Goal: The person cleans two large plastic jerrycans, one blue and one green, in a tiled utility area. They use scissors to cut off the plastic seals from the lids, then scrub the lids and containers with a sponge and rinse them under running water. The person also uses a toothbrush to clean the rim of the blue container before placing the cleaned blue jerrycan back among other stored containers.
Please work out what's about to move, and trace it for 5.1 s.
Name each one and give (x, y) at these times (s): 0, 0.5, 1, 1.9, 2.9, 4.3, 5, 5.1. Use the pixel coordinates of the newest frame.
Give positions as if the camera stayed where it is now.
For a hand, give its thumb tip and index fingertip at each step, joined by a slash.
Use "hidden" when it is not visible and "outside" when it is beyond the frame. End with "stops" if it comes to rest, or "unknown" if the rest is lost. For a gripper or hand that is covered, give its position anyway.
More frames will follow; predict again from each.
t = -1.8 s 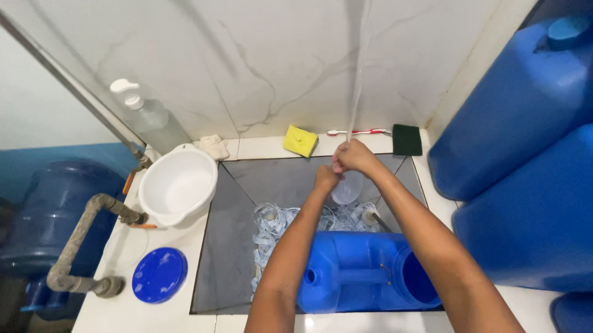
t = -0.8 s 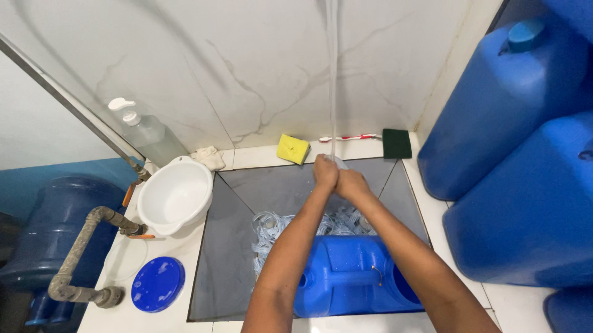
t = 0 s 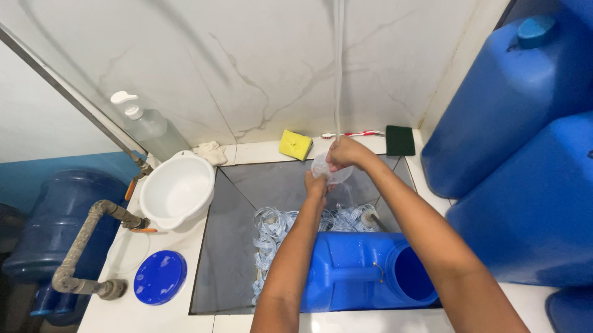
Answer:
translucent white inner lid: (332, 168) (334, 165) (335, 175) (360, 182) (365, 171) stops
large blue screw lid: (160, 277) (160, 277) (160, 277) (307, 177) (341, 189) (351, 186) (322, 166) (320, 160)
left hand: (326, 173)/(321, 168) (334, 156)/(338, 156) (215, 231)/(199, 230) (278, 166)/(313, 166) (343, 156)/(341, 167) (338, 156)/(341, 160) (342, 178)/(343, 168) (337, 187)/(341, 178)
right hand: (330, 157)/(329, 162) (333, 168)/(334, 165) (327, 159)/(331, 165) (334, 155)/(328, 150) (337, 147)/(335, 152) (337, 139)/(333, 149) stops

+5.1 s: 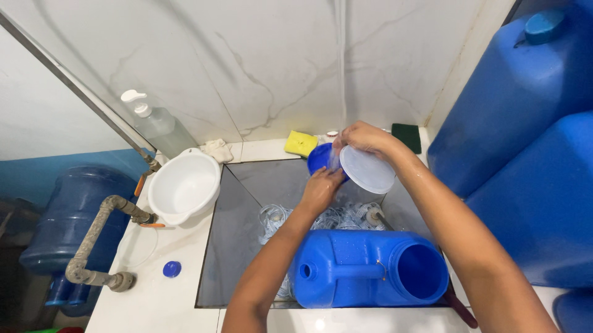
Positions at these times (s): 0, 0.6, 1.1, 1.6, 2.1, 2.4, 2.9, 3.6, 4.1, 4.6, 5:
translucent white inner lid: (367, 169) (364, 173) (342, 170) (344, 140) (396, 146) hidden hidden hidden hidden hidden hidden
large blue screw lid: (322, 159) (348, 188) (332, 146) (335, 159) (368, 186) (358, 205) (336, 173) (414, 194) (433, 208) (444, 213) (449, 217)
small blue cap: (171, 269) (171, 269) (171, 269) (171, 269) (171, 269) (171, 269) (255, 221) (353, 163) (348, 154) (351, 155) (345, 148)
left hand: (339, 186)/(343, 177) (342, 158)/(344, 165) (349, 173)/(348, 158) (340, 182)/(343, 176) (362, 196)/(357, 183) (348, 217)/(342, 202) (192, 258)/(178, 248) (353, 161)/(356, 156) (346, 153)/(350, 146) (352, 150)/(351, 144) (343, 136)/(347, 136)
right hand: (343, 140)/(336, 149) (340, 147)/(338, 152) (328, 156)/(333, 156) (346, 128)/(341, 115) (408, 137)/(405, 132) (363, 195)/(361, 189) (334, 161)/(338, 155) (418, 187)/(425, 168) (438, 204)/(448, 185) (450, 210)/(461, 190) (456, 215)/(467, 195)

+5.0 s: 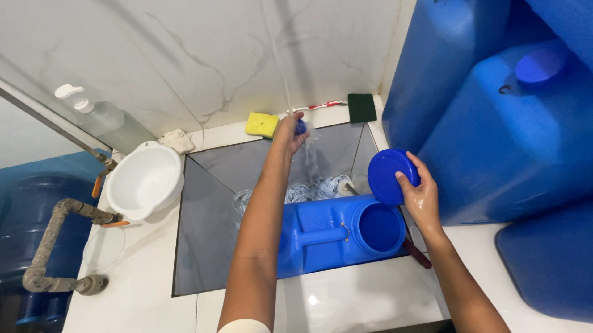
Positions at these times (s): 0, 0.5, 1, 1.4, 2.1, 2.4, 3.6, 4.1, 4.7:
blue plastic jerrycan: (335, 235) (335, 235) (335, 235) (335, 235) (335, 235) (335, 235) (312, 214) (308, 218) (277, 226)
large blue screw lid: (393, 176) (387, 180) (382, 187) (388, 189) (349, 174) (291, 156) (327, 194) (313, 197) (268, 197)
small blue cap: (299, 127) (272, 193) hidden hidden hidden (238, 196) stops
left hand: (297, 115)/(301, 115) (284, 196)/(269, 201) (278, 251)/(275, 231) (279, 246)/(274, 231) (277, 246)/(270, 238) (303, 266)/(303, 235) (306, 196)/(301, 194) (299, 204)/(295, 202) (266, 211)/(258, 211)
right hand: (398, 173)/(406, 153) (397, 175)/(406, 157) (396, 181)/(405, 161) (401, 181)/(411, 162) (358, 166)/(361, 145) (293, 142)/(291, 129) (338, 214)/(325, 187) (340, 222)/(313, 196) (285, 218)/(274, 185)

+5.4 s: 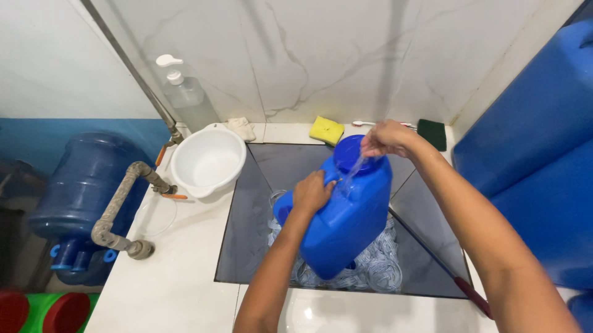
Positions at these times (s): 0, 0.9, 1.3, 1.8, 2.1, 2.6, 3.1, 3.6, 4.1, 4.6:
blue plastic jerrycan: (341, 211) (354, 210) (354, 221) (323, 209) (295, 206) outside outside outside outside outside
left hand: (334, 182)/(323, 175) (338, 191)/(330, 184) (317, 214)/(305, 210) (258, 237)/(251, 229) (206, 261)/(194, 256) outside outside outside outside outside
right hand: (372, 137)/(365, 144) (371, 136)/(369, 143) (369, 140)/(365, 145) (357, 159)/(360, 165) (340, 141)/(343, 135) (131, 210)/(171, 200) outside outside outside outside

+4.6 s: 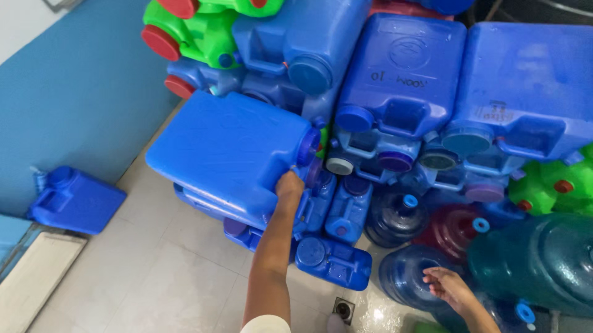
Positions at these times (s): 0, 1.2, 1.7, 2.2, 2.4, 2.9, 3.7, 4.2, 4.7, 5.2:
left hand: (298, 179)/(294, 178) (325, 184)/(317, 179) outside outside outside unknown
right hand: (430, 269)/(421, 270) (475, 309)/(466, 308) outside outside outside unknown

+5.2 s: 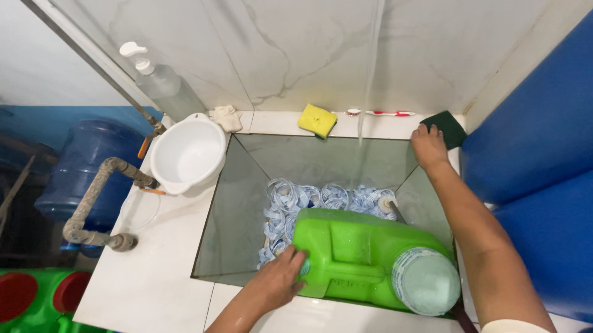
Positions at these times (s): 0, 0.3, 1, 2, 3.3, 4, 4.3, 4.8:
small green cap: (303, 266) (305, 263) (279, 215) (270, 200) (278, 214) (293, 212) (292, 218) (288, 222)
teal-handled scissors: (404, 120) (398, 119) (321, 194) (262, 254) (259, 235) (301, 218) (303, 206) (361, 185)
dark green scouring pad: (445, 130) (435, 147) (418, 149) stops
plastic seal strip: hidden hidden hidden hidden hidden (282, 227) (284, 226) (320, 202)
left hand: (307, 281)/(300, 252) (306, 261)/(286, 268) (283, 223)/(281, 221) (257, 213)/(258, 205) (263, 238)/(264, 224) (279, 240)/(273, 233) (282, 242)/(276, 229) (266, 232)/(275, 229)
right hand: (419, 144)/(420, 135) (403, 113)/(406, 111) (319, 197)/(317, 191) (270, 251)/(260, 274) (265, 245)/(268, 235) (291, 221)/(295, 216) (290, 219)/(297, 214) (347, 192)/(345, 192)

